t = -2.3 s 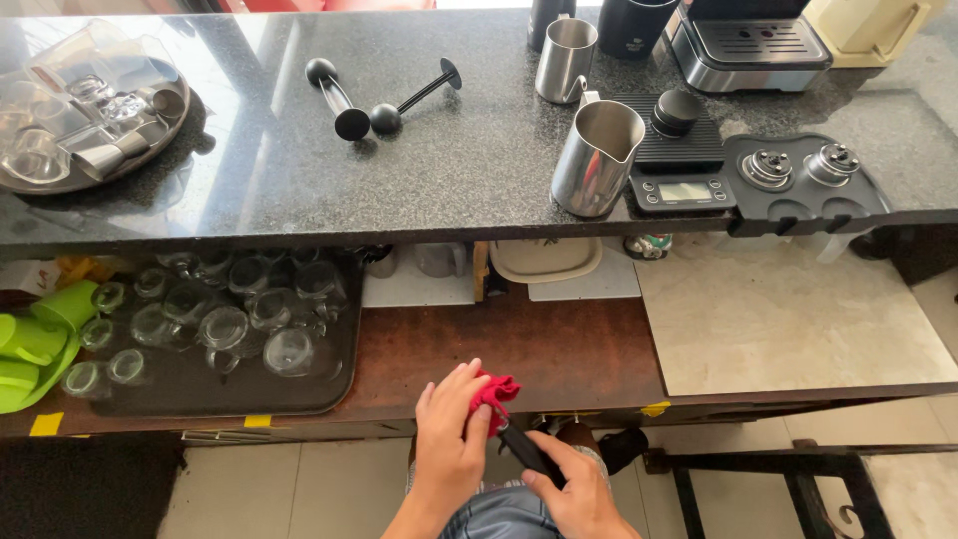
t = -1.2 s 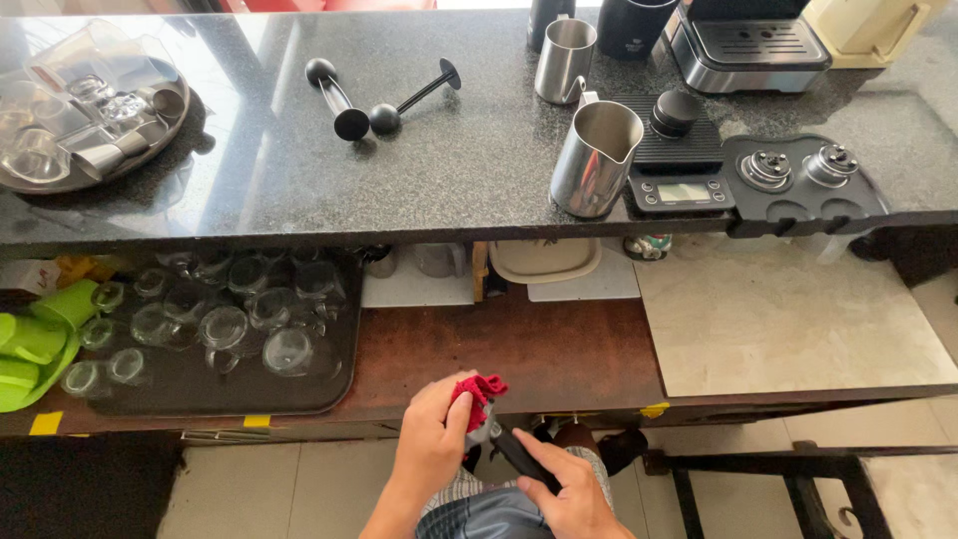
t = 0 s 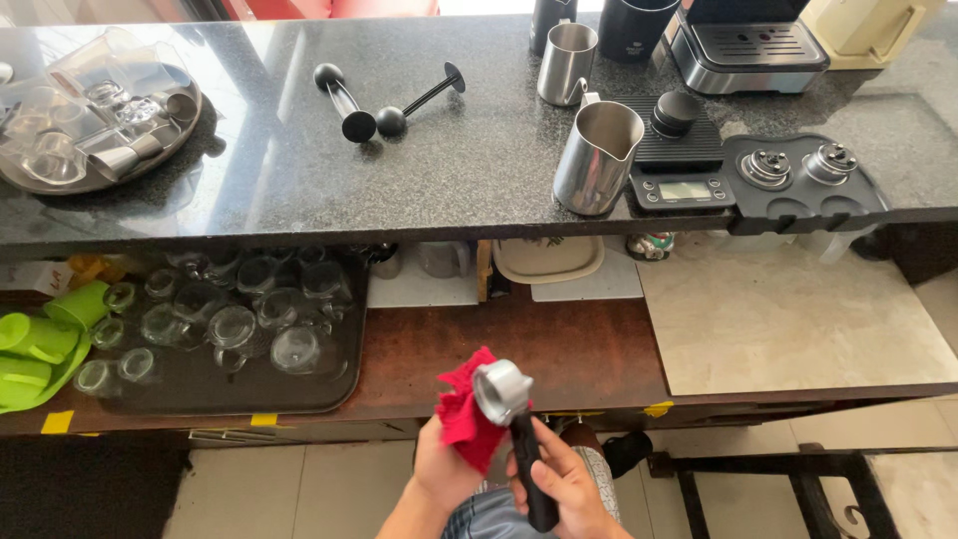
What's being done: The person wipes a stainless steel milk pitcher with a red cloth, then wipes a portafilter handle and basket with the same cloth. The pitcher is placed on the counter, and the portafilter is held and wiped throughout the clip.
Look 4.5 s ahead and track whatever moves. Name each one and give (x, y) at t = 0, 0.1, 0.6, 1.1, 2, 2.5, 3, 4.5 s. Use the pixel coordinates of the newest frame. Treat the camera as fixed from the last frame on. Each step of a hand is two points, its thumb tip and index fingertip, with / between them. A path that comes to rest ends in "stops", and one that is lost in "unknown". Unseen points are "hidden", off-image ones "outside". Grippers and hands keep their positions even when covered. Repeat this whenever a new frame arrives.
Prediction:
red cloth: (467, 412) (478, 419) (472, 415) (466, 397) (479, 396) (472, 383) (468, 381) (463, 383)
left hand: (455, 397)/(491, 378) (468, 401)/(509, 395) (469, 406)/(503, 385) (458, 395)/(486, 381) (481, 401)/(503, 381) (465, 390)/(487, 380) (468, 397)/(488, 381) (466, 402)/(483, 398)
right hand: (539, 466)/(527, 416) (545, 457)/(533, 411) (544, 464)/(522, 419) (544, 464)/(514, 426) (558, 454)/(521, 422) (552, 458)/(513, 433) (547, 464)/(508, 447) (549, 459)/(508, 440)

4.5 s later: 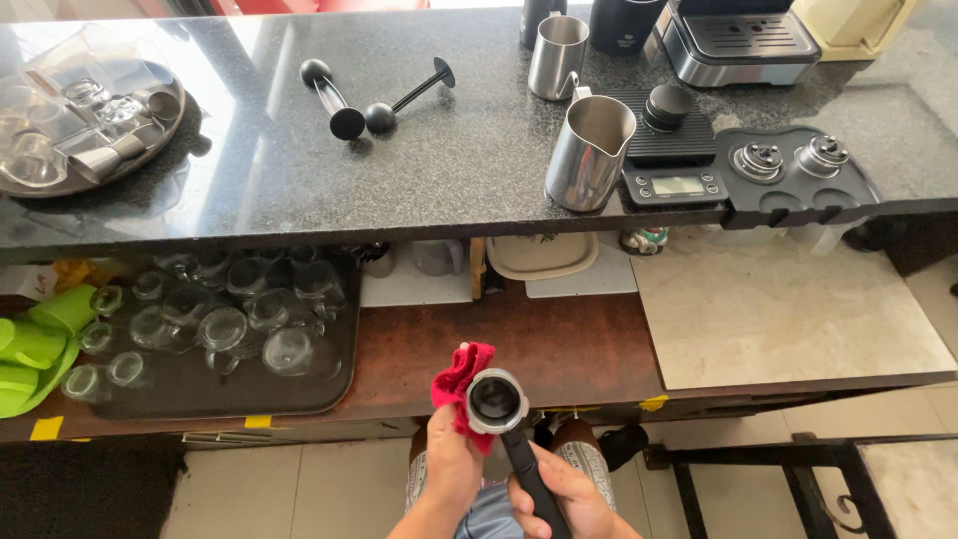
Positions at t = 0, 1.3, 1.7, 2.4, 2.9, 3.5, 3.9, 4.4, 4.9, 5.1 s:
red cloth: (460, 383) (471, 424) (457, 398) (481, 412) (458, 425) (453, 432) (455, 441) (454, 432) (449, 418) (446, 410)
portafilter with black handle: (515, 443) (509, 495) (500, 476) (508, 451) (498, 471) (494, 472) (494, 473) (493, 465) stops
left hand: (463, 402)/(480, 398) (447, 414)/(503, 427) (424, 396)/(468, 389) (483, 435)/(468, 385) (453, 431)/(461, 414) (458, 446)/(462, 419) (455, 448)/(459, 429) (456, 446)/(460, 422) (455, 432)/(459, 412) (447, 414)/(459, 405)
right hand: (546, 458)/(505, 439) (547, 500)/(514, 517) (532, 486)/(488, 483) (516, 492)/(514, 437) (521, 520)/(509, 460) (517, 517)/(506, 463) (517, 521)/(506, 464) (517, 515)/(501, 461) (518, 505)/(496, 455) (515, 501)/(497, 451)

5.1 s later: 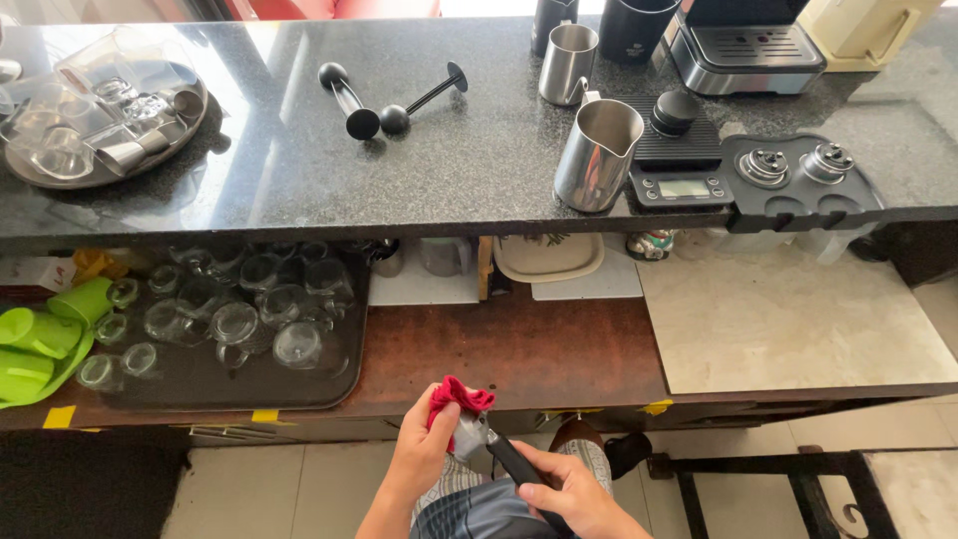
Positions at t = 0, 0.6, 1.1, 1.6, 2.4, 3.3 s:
red cloth: (457, 401) (471, 407) (508, 413) (505, 405) (487, 435) (488, 397)
portafilter with black handle: (501, 451) (507, 440) (528, 426) (529, 423) (510, 476) (515, 429)
left hand: (457, 406)/(470, 397) (476, 418)/(476, 394) (514, 453)/(509, 399) (515, 442)/(494, 381) (483, 445)/(495, 449) (492, 427)/(482, 369)
right hand: (523, 493)/(505, 445) (529, 483)/(512, 436) (533, 455)/(524, 410) (528, 463)/(527, 410) (551, 512)/(519, 462) (536, 467)/(523, 416)

